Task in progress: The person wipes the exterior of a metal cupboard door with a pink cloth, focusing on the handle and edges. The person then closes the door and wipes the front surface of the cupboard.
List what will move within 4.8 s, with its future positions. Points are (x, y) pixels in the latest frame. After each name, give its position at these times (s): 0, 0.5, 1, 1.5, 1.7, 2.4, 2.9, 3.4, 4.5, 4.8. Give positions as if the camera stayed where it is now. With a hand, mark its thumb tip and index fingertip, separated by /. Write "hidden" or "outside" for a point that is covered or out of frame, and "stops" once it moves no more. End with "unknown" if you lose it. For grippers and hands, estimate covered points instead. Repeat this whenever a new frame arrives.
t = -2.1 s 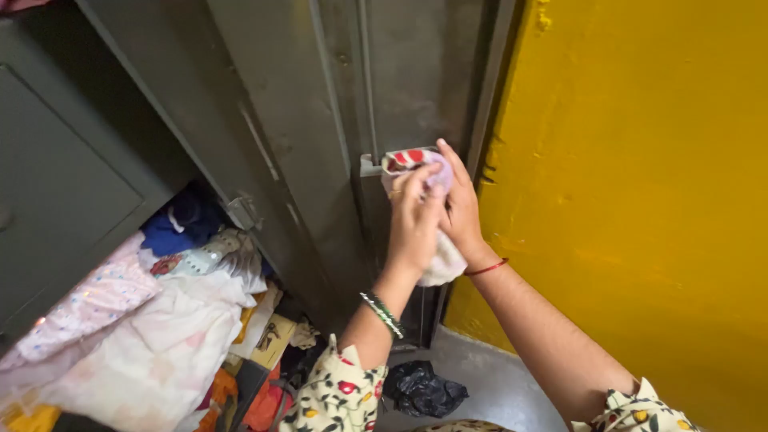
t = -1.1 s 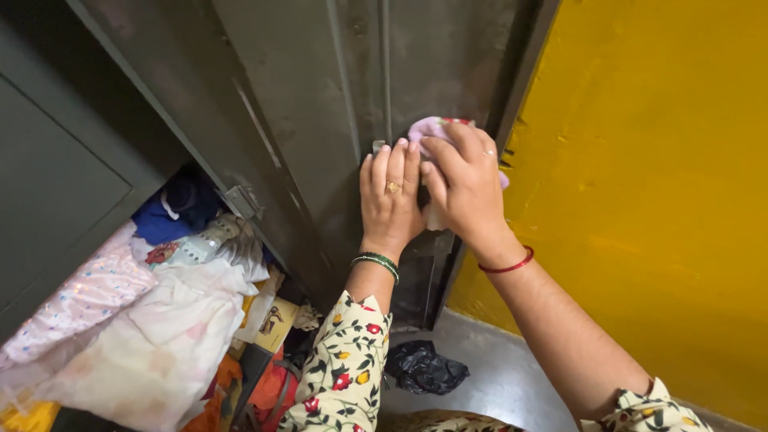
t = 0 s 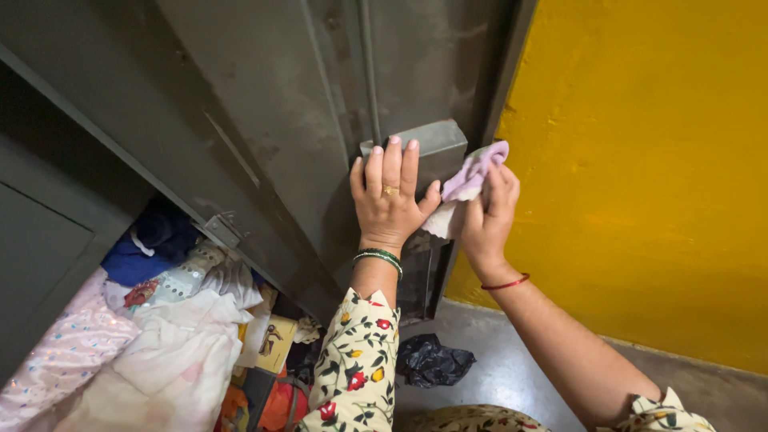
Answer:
pink cloth: (469, 182) (448, 122) (448, 125) (470, 82) (432, 64) (419, 86) (460, 45) (501, 109) (477, 181) (470, 151)
left hand: (435, 176)/(412, 141) (433, 178)/(411, 143) (438, 180)/(410, 146) (435, 185)/(414, 147) (437, 187)/(412, 150) (446, 198)/(414, 157) (440, 189)/(418, 151) (431, 181)/(416, 149) stops
right hand: (477, 195)/(485, 167) (455, 147)/(461, 104) (431, 148)/(433, 112) (449, 108)/(460, 73) (418, 118)/(414, 65) (407, 145)/(390, 114) (454, 99)/(458, 44) (518, 118)/(511, 85) (465, 209)/(467, 174) (475, 175)/(467, 151)

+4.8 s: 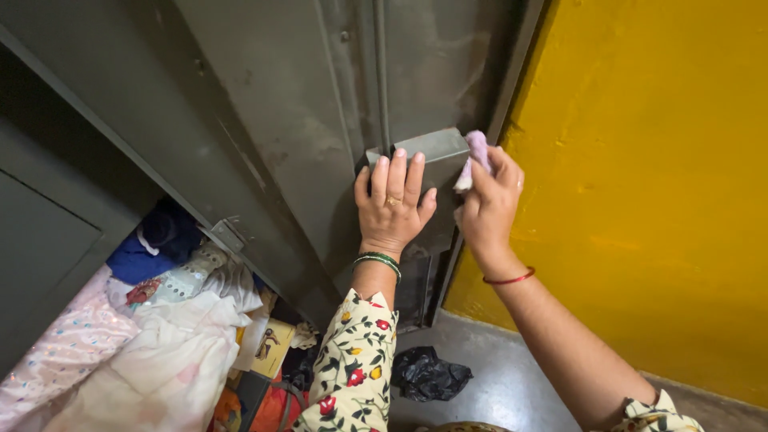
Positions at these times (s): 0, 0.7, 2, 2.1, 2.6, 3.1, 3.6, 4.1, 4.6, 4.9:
pink cloth: (473, 160) (455, 197) (459, 223) (475, 198) (476, 215) (480, 192) (474, 197) (477, 173) (484, 158) (424, 174)
left hand: (434, 186)/(420, 155) (430, 192)/(420, 155) (453, 209)/(422, 152) (453, 207)/(422, 153) (453, 200)/(424, 153) (451, 194)/(424, 151) (448, 190)/(423, 151) (445, 191)/(423, 150) (436, 193)/(417, 156) (424, 214)/(388, 164)
right hand: (477, 183)/(469, 159) (438, 223)/(434, 200) (442, 253)/(451, 214) (458, 218)/(469, 187) (471, 240)/(463, 213) (474, 215)/(464, 187) (442, 223)/(462, 196) (458, 205)/(462, 181) (468, 196)/(483, 149) (415, 222)/(421, 156)

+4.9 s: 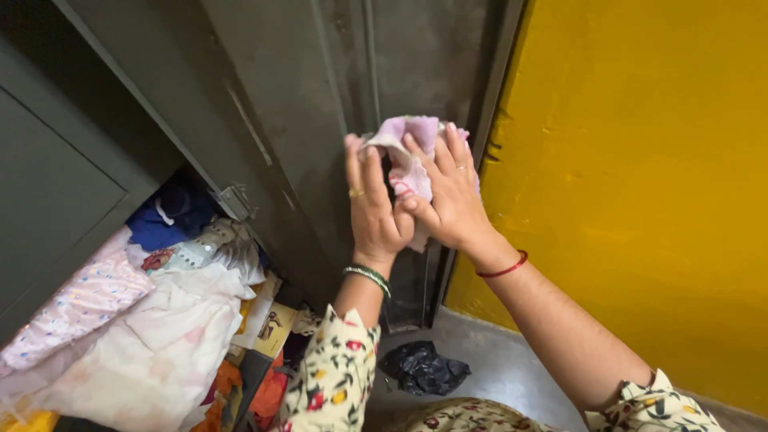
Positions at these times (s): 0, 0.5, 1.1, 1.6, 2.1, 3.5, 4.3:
pink cloth: (413, 156) (411, 172) (355, 176) (356, 204) (371, 254) (376, 237) (349, 174)
left hand: (411, 192)/(380, 145) (422, 178)/(397, 149) (388, 188)/(382, 155) (377, 218)/(352, 183) (382, 243)/(347, 212) (426, 233)/(437, 208) (364, 204)/(353, 174)
right hand: (402, 199)/(411, 140) (454, 182)/(426, 164) (418, 174)/(413, 155) (413, 177)/(422, 146) (408, 178)/(425, 145) (424, 159)/(422, 141) (391, 155)/(401, 162)

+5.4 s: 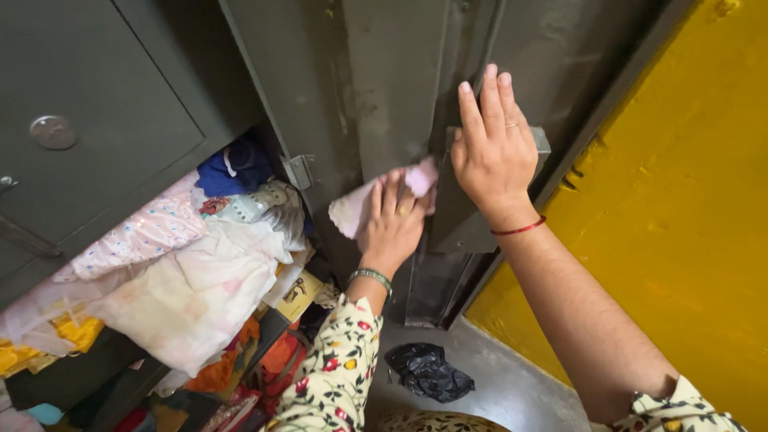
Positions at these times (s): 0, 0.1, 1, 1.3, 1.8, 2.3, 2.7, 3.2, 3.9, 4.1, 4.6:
pink cloth: (378, 198) (377, 181) (372, 167) (358, 204) (303, 167) (301, 137) (335, 168) (366, 210) (373, 233) (336, 168) (353, 198)
left hand: (419, 209)/(430, 186) (426, 192)/(432, 167) (403, 173)/(376, 149) (375, 215)/(361, 200) (323, 182)/(316, 156) (309, 157)/(295, 125) (340, 167)/(325, 139) (370, 218)/(360, 183) (369, 234)/(359, 204) (348, 189)/(332, 162) (365, 222)/(367, 194)
right hand: (466, 126)/(465, 83) (465, 126)/(465, 85) (464, 129)/(463, 92) (466, 127)/(462, 91) (468, 128)/(462, 93) (453, 130)/(461, 93) (439, 151)/(441, 121) (438, 152)/(433, 126) (429, 168)/(410, 139) (412, 173)/(419, 134) (418, 169)/(424, 135)

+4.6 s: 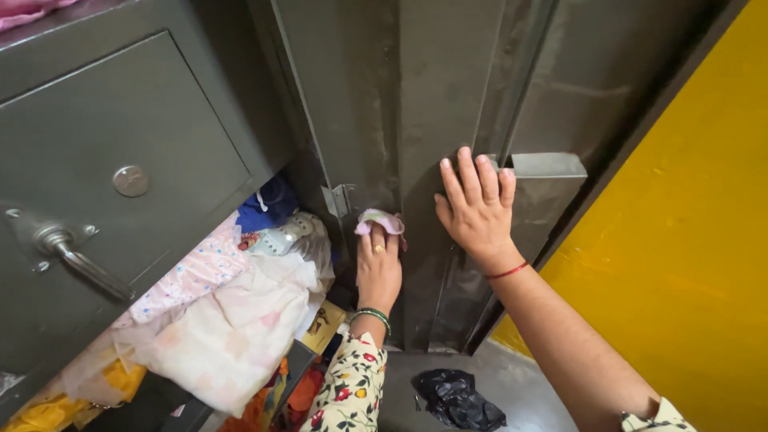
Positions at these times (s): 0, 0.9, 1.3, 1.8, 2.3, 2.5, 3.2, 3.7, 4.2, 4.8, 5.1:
pink cloth: (379, 223) (331, 178) (329, 190) (333, 171) (331, 198) (359, 246) (354, 248) (366, 234) (383, 230) (394, 236) (397, 203)
left hand: (392, 245)/(393, 219) (359, 205)/(347, 181) (345, 204)/(343, 177) (337, 187)/(334, 162) (346, 211)/(309, 186) (358, 241)/(324, 221) (347, 238)/(336, 240) (378, 247)/(358, 224) (394, 244)/(389, 220) (405, 242)/(399, 222) (427, 227)/(420, 196)
right hand: (440, 192)/(445, 162) (444, 193)/(451, 164) (443, 192)/(452, 162) (442, 192)/(451, 163) (443, 191)/(448, 162) (443, 193)/(449, 164) (446, 196)/(447, 164) (446, 196)/(446, 166) (442, 192)/(445, 163) (443, 189)/(443, 162) (474, 195)/(481, 167)

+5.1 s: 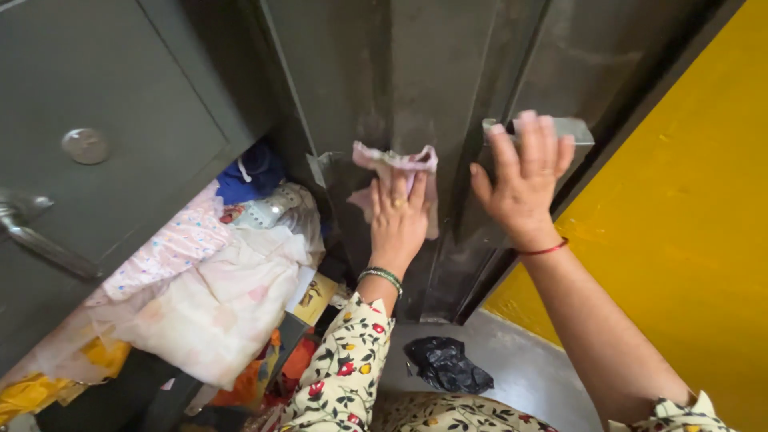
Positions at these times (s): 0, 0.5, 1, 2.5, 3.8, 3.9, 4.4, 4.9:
pink cloth: (396, 174) (414, 185) (414, 222) (416, 181) (378, 221) (360, 199) (376, 237) (355, 209)
left hand: (427, 200)/(420, 167) (427, 205)/(429, 180) (421, 245)/(437, 216) (453, 205)/(419, 175) (391, 219)/(361, 207) (381, 197)/(346, 191) (371, 223)/(343, 224) (377, 206)/(344, 207)
right hand: (479, 166)/(487, 136) (495, 171)/(508, 139) (494, 173)/(512, 138) stops

